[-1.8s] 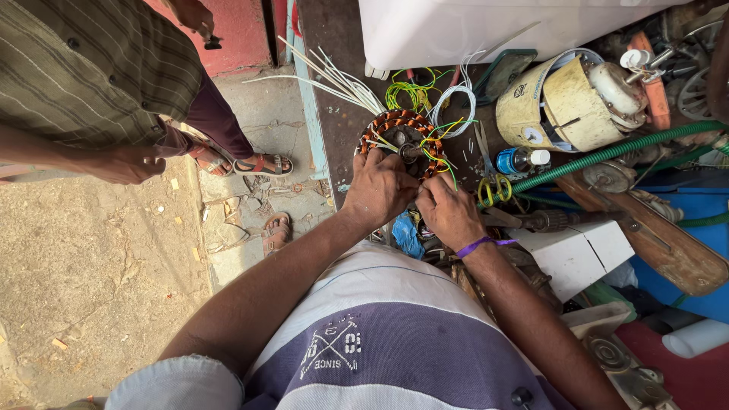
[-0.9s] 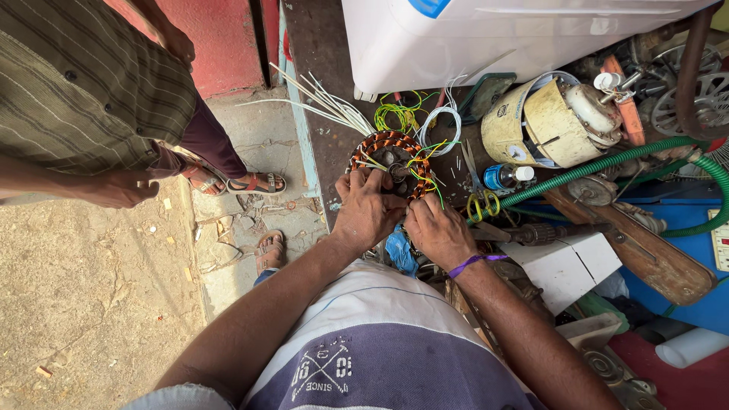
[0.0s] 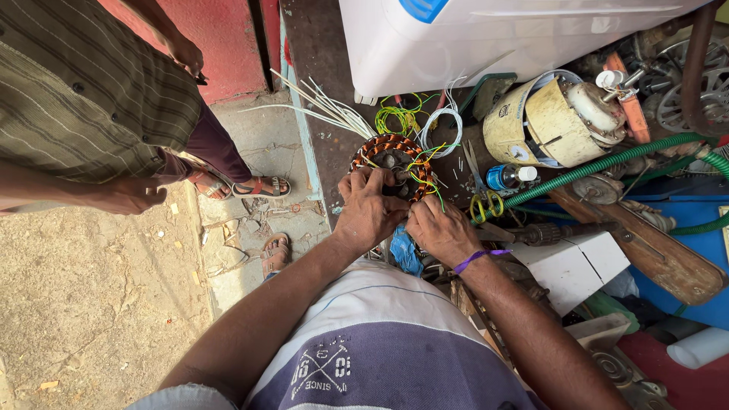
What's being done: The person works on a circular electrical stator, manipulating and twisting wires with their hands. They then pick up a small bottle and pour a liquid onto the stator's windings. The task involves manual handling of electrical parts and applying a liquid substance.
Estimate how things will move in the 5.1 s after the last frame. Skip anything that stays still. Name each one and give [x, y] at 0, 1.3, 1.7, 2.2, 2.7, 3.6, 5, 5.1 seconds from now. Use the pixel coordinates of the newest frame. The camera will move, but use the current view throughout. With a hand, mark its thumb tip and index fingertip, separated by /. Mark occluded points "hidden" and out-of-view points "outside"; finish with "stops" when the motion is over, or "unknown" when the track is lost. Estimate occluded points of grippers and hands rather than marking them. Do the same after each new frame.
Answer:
right hand: [413, 217]/[419, 212] [411, 217]/[418, 214] [432, 210]/[434, 198] [419, 206]/[418, 198] [417, 204]/[416, 197] [411, 208]/[418, 192] [407, 211]/[405, 199] [410, 212]/[406, 201]

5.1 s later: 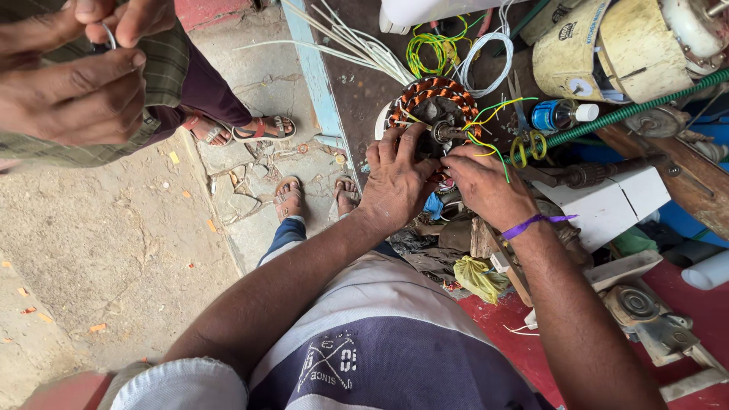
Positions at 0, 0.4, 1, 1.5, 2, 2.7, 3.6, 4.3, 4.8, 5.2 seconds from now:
copper-wound circular stator: [434, 123] [432, 122] [422, 122] [425, 111] [430, 110] [431, 110] [438, 109] [423, 104] stops
yellow-handled scissors: [523, 129] [523, 129] [510, 133] [508, 177] [436, 195] [456, 197] [492, 116] stops
left hand: [436, 187]/[436, 165] [431, 185]/[434, 161] [444, 177]/[431, 162] [436, 166]/[432, 156] [431, 168]/[435, 158] [432, 172]/[439, 160] [434, 176]/[448, 128] [427, 165]/[440, 121] [420, 167]/[433, 123] [417, 168]/[435, 125]
right hand: [451, 174]/[446, 162] [446, 180]/[445, 168] [513, 159]/[532, 138] [485, 202]/[492, 174] [425, 221]/[433, 198] [447, 195]/[455, 191] [446, 181]/[463, 170] [438, 161]/[440, 149] [443, 156]/[441, 150] [437, 164]/[441, 148]

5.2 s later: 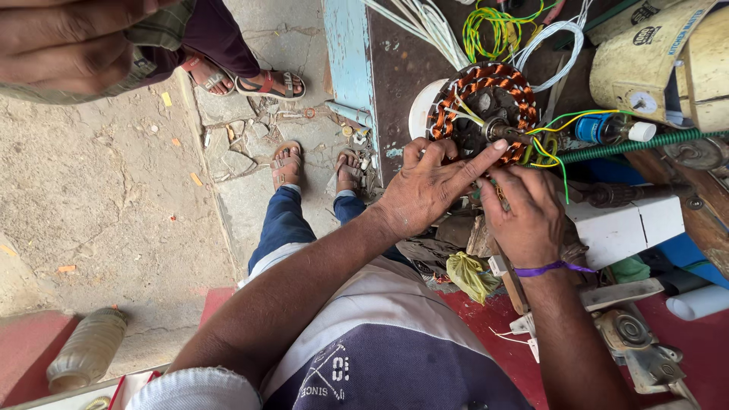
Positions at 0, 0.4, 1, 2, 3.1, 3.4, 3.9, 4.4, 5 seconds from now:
left hand: [462, 186]/[500, 151] [463, 182]/[496, 143] [459, 182]/[484, 127] [468, 177]/[486, 129] [463, 181]/[475, 124] [465, 180]/[476, 123] [460, 185]/[472, 125] [463, 190]/[475, 128] [467, 192]/[483, 130]
right hand: [484, 184]/[494, 170] [488, 177]/[488, 165] [486, 178]/[487, 164] [485, 170]/[487, 162] [480, 171]/[486, 160] [479, 173]/[483, 160] [483, 178]/[485, 165] [484, 163]/[486, 152] [484, 165]/[488, 156]

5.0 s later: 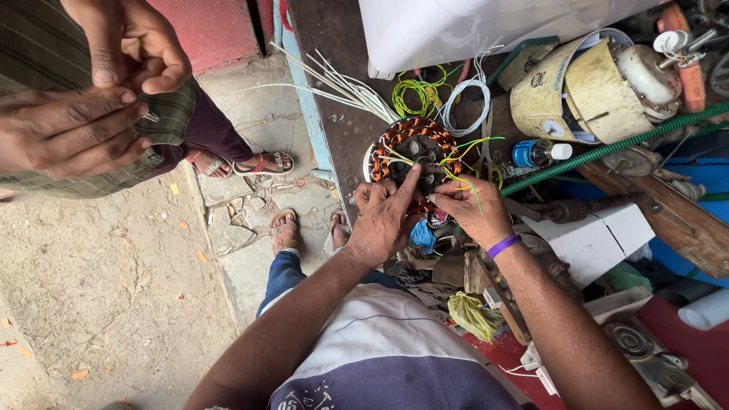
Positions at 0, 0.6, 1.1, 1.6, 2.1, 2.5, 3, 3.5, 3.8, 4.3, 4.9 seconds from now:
copper-wound circular stator: [416, 163] [413, 164] [416, 166] [413, 167] [409, 149] [423, 154] [412, 155] [402, 153] [401, 155] [415, 156] [414, 164]
left hand: [419, 221]/[415, 168] [418, 224]/[413, 168] [418, 225]/[416, 172] [411, 206]/[401, 160] [404, 183]/[400, 131] [420, 194]/[412, 134] [406, 193]/[402, 134] [392, 189]/[393, 144] [390, 187]/[392, 144] [400, 215]/[410, 153] [386, 216]/[419, 158]
right hand: [435, 201]/[438, 193] [432, 203]/[435, 195] [427, 203]/[430, 198] [540, 183]/[529, 146] [556, 157]/[533, 141] [465, 200]/[466, 195] [461, 172]/[477, 156] [459, 150]/[464, 150] [463, 157]/[467, 154] [443, 196]/[443, 185] [439, 202]/[426, 194]

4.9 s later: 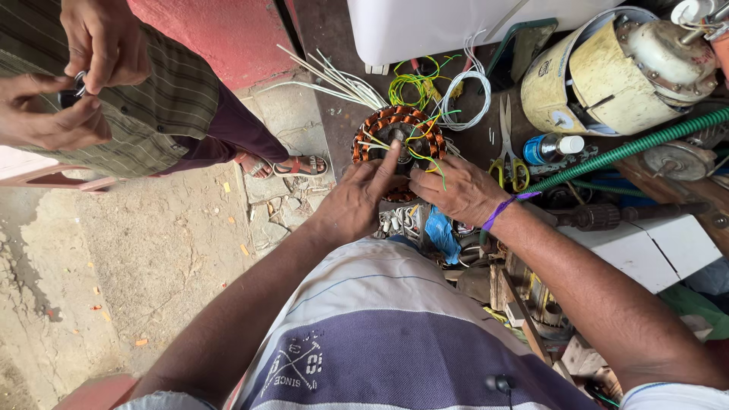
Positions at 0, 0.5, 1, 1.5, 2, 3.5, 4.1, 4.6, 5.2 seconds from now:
copper-wound circular stator: [399, 153] [406, 147] [409, 148] [406, 154] [395, 148] [391, 136] [382, 121] [378, 128] [382, 122]
short white insulation sleeve piece: hidden hidden hidden [501, 153] hidden [465, 145] [436, 153] [414, 143] [407, 137]
left hand: [372, 206]/[393, 142] [344, 208]/[339, 163] [337, 207]/[319, 159] [344, 170]/[369, 168] [332, 140]/[380, 148] [322, 119]/[373, 120] [337, 144]/[335, 148] [402, 164]/[392, 158] [401, 159]/[397, 154]
right hand: [430, 194]/[416, 185] [402, 195]/[425, 160] [419, 193]/[431, 153] [490, 158]/[503, 141] [445, 135]/[442, 125] [469, 150]/[467, 145] [440, 152]/[439, 150] [415, 147]/[415, 141] [408, 140]/[409, 132]

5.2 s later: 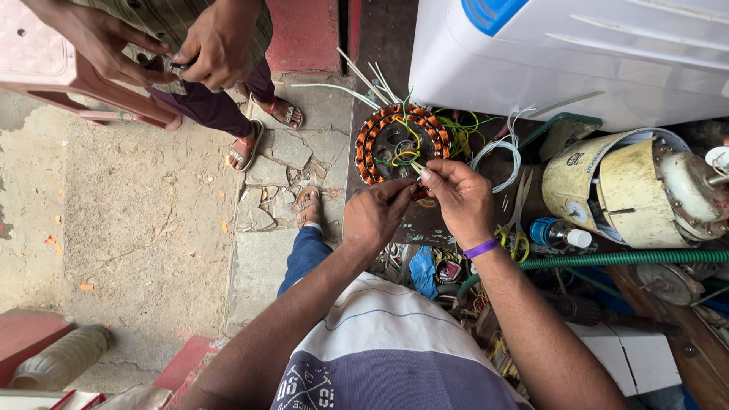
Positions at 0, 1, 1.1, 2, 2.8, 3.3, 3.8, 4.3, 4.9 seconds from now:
short white insulation sleeve piece: [424, 173] hidden hidden hidden hidden hidden hidden [431, 200] [426, 192]
left hand: [412, 192]/[408, 186] [413, 208]/[413, 196] [412, 213]/[415, 197] [411, 214]/[416, 197] [408, 213]/[414, 197] [408, 214]/[413, 199] [407, 216]/[411, 201] [412, 206]/[411, 194] [412, 203]/[411, 193]
right hand: [425, 176]/[427, 169] [427, 206]/[425, 194] [427, 205]/[429, 196] [424, 212]/[423, 202] [422, 214]/[421, 200] [423, 215]/[422, 200] [422, 215]/[424, 209] [432, 201]/[445, 180] [428, 194]/[430, 186]

